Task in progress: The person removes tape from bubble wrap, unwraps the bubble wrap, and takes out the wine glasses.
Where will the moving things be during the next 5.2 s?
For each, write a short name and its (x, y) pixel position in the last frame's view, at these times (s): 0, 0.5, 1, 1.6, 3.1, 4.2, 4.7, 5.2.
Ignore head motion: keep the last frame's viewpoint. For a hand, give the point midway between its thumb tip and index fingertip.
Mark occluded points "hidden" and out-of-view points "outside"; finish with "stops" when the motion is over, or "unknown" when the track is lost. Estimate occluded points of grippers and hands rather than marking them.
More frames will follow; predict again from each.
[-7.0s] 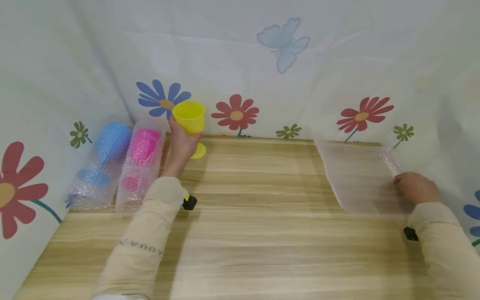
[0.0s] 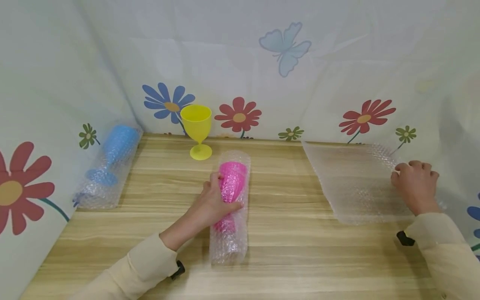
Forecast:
pink plastic wine glass: (230, 190) (230, 191) (230, 190) (230, 190) (231, 190) (238, 192) (239, 192) (242, 192)
clear bubble wrap sheet: (229, 208) (229, 208) (230, 208) (229, 208) (230, 208) (236, 209) (237, 207) (240, 207)
right hand: (387, 171) (353, 170) (330, 175) (305, 185) (228, 226) (243, 225) (242, 216) (245, 214)

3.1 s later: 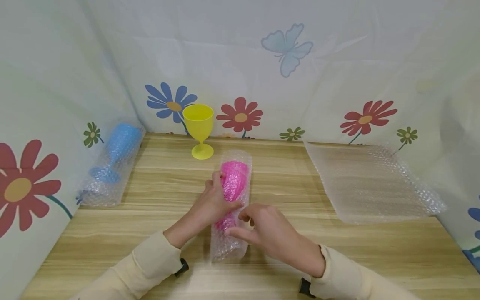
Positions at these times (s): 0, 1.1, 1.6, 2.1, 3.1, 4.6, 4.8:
pink plastic wine glass: (233, 189) (239, 191) stops
clear bubble wrap sheet: (231, 207) (237, 207) (238, 206) (241, 206) (242, 209) (241, 210) (238, 210)
left hand: (228, 188) (233, 193) (234, 193) (237, 191) stops
right hand: (229, 224) (244, 223) (243, 214) (245, 213) (243, 210) (248, 206) (250, 204)

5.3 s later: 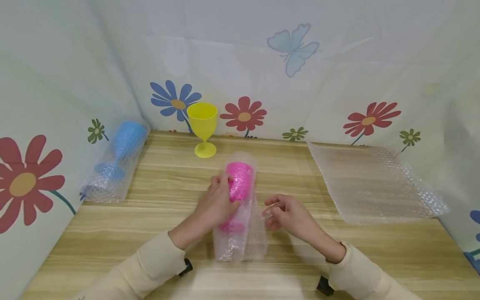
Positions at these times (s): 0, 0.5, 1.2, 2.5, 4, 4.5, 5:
pink plastic wine glass: (237, 190) (236, 190) (234, 191) (234, 196) (229, 196) stops
clear bubble wrap sheet: (239, 209) (237, 209) (235, 209) (233, 216) (226, 217) stops
clear tape strip: hidden hidden hidden hidden hidden (253, 181) (268, 182)
right hand: (263, 205) (270, 205) (247, 191) (241, 185) (245, 178) (253, 179) (267, 186)

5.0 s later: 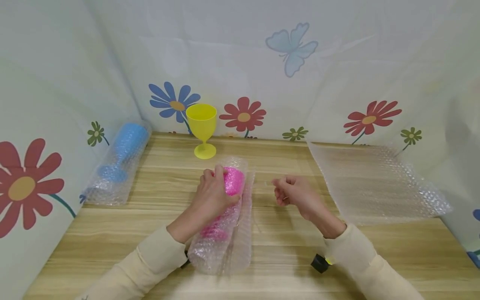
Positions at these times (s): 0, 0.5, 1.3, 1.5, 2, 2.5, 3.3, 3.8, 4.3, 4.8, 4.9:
pink plastic wine glass: (227, 195) (225, 195) (221, 194) (219, 194) (217, 194) (213, 195) (209, 195) (200, 195) (194, 194) stops
clear bubble wrap sheet: (227, 217) (230, 218) (233, 218) (233, 218) (234, 218) (237, 219) stops
left hand: (228, 186) (226, 183) (227, 185) (223, 185) (215, 187) (212, 186) (204, 190) (194, 194) (185, 193) (184, 189) (184, 190)
right hand: (266, 187) (252, 207) (250, 208) (252, 207) (256, 206) (263, 209) (275, 213) (277, 213) stops

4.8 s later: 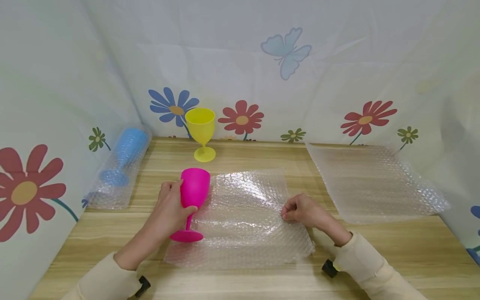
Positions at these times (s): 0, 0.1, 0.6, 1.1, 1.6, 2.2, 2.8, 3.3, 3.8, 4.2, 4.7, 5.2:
pink plastic wine glass: (193, 196) (193, 196) (191, 196) (189, 196) (190, 195) (189, 194) (185, 192) (178, 198) (176, 201) (176, 206) (174, 211) (168, 212)
left hand: (185, 192) (184, 192) (183, 193) (180, 193) (184, 189) (185, 188) (177, 184) (173, 189) (170, 192) (170, 199) (168, 204) (164, 204)

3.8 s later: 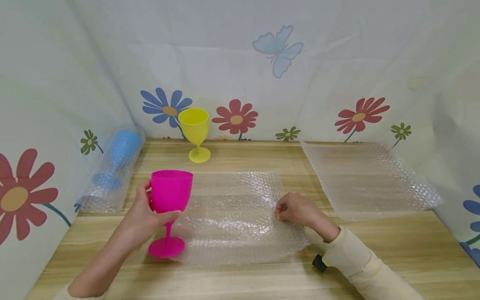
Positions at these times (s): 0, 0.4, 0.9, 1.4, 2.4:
pink plastic wine glass: (170, 203) (171, 208) (169, 213) (162, 214) (142, 199)
left hand: (164, 194) (164, 201) (162, 206) (158, 206) (137, 193)

